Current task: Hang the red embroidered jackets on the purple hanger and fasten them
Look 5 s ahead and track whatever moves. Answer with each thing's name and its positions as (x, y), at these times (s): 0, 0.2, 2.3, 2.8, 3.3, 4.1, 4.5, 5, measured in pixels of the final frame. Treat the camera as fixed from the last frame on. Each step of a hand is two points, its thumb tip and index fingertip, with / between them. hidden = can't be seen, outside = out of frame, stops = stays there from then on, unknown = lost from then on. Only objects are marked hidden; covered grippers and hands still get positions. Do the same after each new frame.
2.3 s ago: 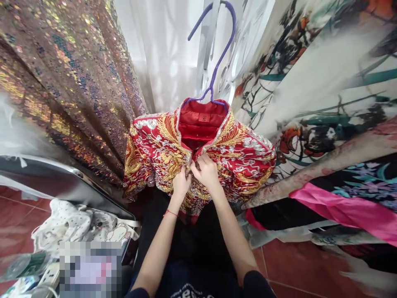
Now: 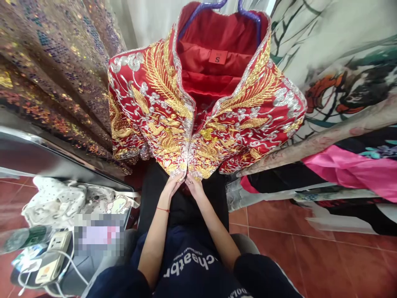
right hand: (187, 175)/(189, 172) (187, 180)/(189, 177) (187, 178)/(190, 175) (189, 177)/(191, 176) (186, 177)/(187, 177) (177, 186)/(178, 188) (183, 180)/(183, 187) (184, 178)/(184, 187)

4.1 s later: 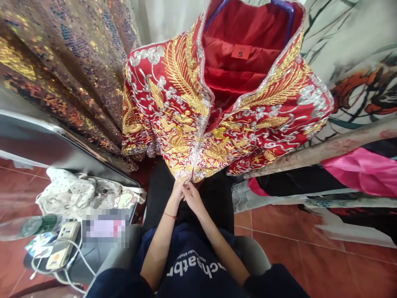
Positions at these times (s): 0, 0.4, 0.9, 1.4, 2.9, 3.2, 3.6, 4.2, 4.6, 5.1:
red embroidered jacket: (214, 112) (213, 113) (211, 115) (216, 111) (210, 117) (208, 120) (212, 120) (218, 115) (213, 118) (208, 113)
left hand: (191, 175)/(189, 172) (192, 178)/(188, 169) (190, 179)/(188, 174) (191, 176)/(187, 169) (194, 162)/(194, 163) (191, 154)/(189, 159) (193, 86)/(208, 45) (197, 16)/outside (162, 40)/(147, 69) (173, 56)/(149, 72)
right hand: (183, 183)/(184, 185) (190, 177)/(190, 184) (191, 175)/(190, 184) (195, 157)/(192, 164) (215, 85)/(200, 97) (210, 88)/(198, 105) (210, 94)/(206, 111) (308, 10)/(294, 12) (287, 74)/(289, 84) (272, 67)/(271, 87)

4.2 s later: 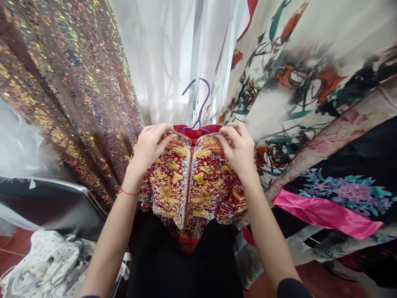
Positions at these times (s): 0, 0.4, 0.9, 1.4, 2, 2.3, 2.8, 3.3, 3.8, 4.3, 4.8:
left hand: (175, 137)/(174, 130) (160, 142)/(152, 152) (166, 146)/(153, 152) (172, 148)/(153, 155) (172, 150)/(153, 158) (173, 153)/(154, 159) (172, 152)/(154, 158) (173, 152)/(154, 159) (169, 165)/(159, 159) (184, 209)/(180, 216) (168, 212)/(165, 218)
right hand: (216, 136)/(214, 134) (223, 153)/(230, 156) (219, 148)/(226, 155) (210, 167)/(210, 169) (193, 165)/(191, 174) (194, 174)/(191, 181) (191, 179)/(189, 185) (193, 171)/(196, 176) (193, 191)/(192, 199) (181, 212)/(182, 213) (182, 217)/(183, 218)

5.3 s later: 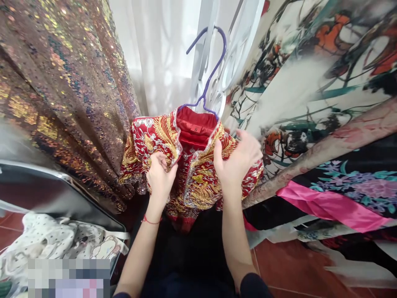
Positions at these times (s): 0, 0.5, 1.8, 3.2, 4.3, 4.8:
red embroidered jacket: (194, 161) (192, 169) (224, 197) (215, 244) outside outside
left hand: (172, 164)/(163, 158) (113, 120)/(116, 114) (220, 143)/(218, 138) (203, 237)/(193, 204) (111, 260)/(138, 249) unknown
right hand: (218, 143)/(227, 138) (217, 138)/(221, 144) (235, 163)/(229, 166) (179, 234)/(185, 204) outside outside

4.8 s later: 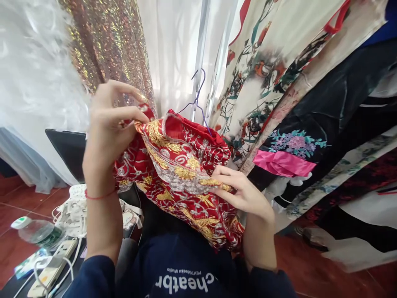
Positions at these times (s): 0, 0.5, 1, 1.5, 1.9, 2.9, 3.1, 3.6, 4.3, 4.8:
red embroidered jacket: (180, 182) (188, 187) (186, 167) (142, 139) (70, 150) (93, 142) stops
red embroidered skirt: (205, 145) (205, 145) (205, 145) (205, 145) (205, 145) (188, 151) (189, 149) (194, 144) (200, 145) (199, 150)
left hand: (150, 118)/(150, 127) (198, 138)/(204, 137) (167, 160)/(173, 151) (104, 111)/(100, 112) (35, 128)/(36, 120) (168, 131)/(165, 120) (174, 114)/(174, 110) (166, 132)/(171, 129) (174, 135)/(173, 131) (174, 136)/(174, 132)
right hand: (212, 188)/(204, 188) (203, 156)/(198, 144) (195, 133)/(194, 127) (150, 119)/(137, 106) (99, 160)/(74, 148) (175, 150)/(173, 148) (193, 150)/(190, 151) (170, 152)/(172, 148) (188, 154)/(188, 153) (204, 162)/(205, 162)

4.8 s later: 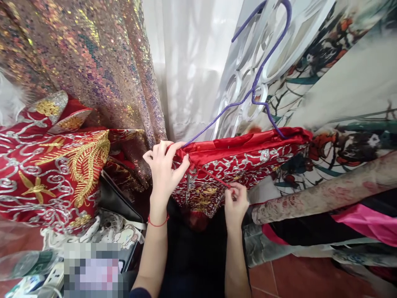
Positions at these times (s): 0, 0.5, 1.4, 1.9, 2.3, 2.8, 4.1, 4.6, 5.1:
red embroidered skirt: (223, 170) (222, 172) (231, 172) (231, 171) (229, 170) (230, 170) (232, 172) (229, 170) (223, 169)
left hand: (186, 154)/(185, 145) (182, 157)/(183, 146) (185, 157)/(183, 149) (183, 160)/(183, 147) (166, 168)/(182, 144) (179, 160)/(183, 145) (190, 153)/(190, 152) (187, 141)/(188, 141) (167, 134)/(158, 119)
right hand: (228, 188)/(230, 186) (234, 188)/(234, 185) (187, 170)/(193, 171) (192, 174)/(195, 181) (198, 190)/(201, 196) (191, 168)/(190, 173) (181, 162)/(179, 174) (179, 180)/(178, 189) (241, 173)/(246, 161)

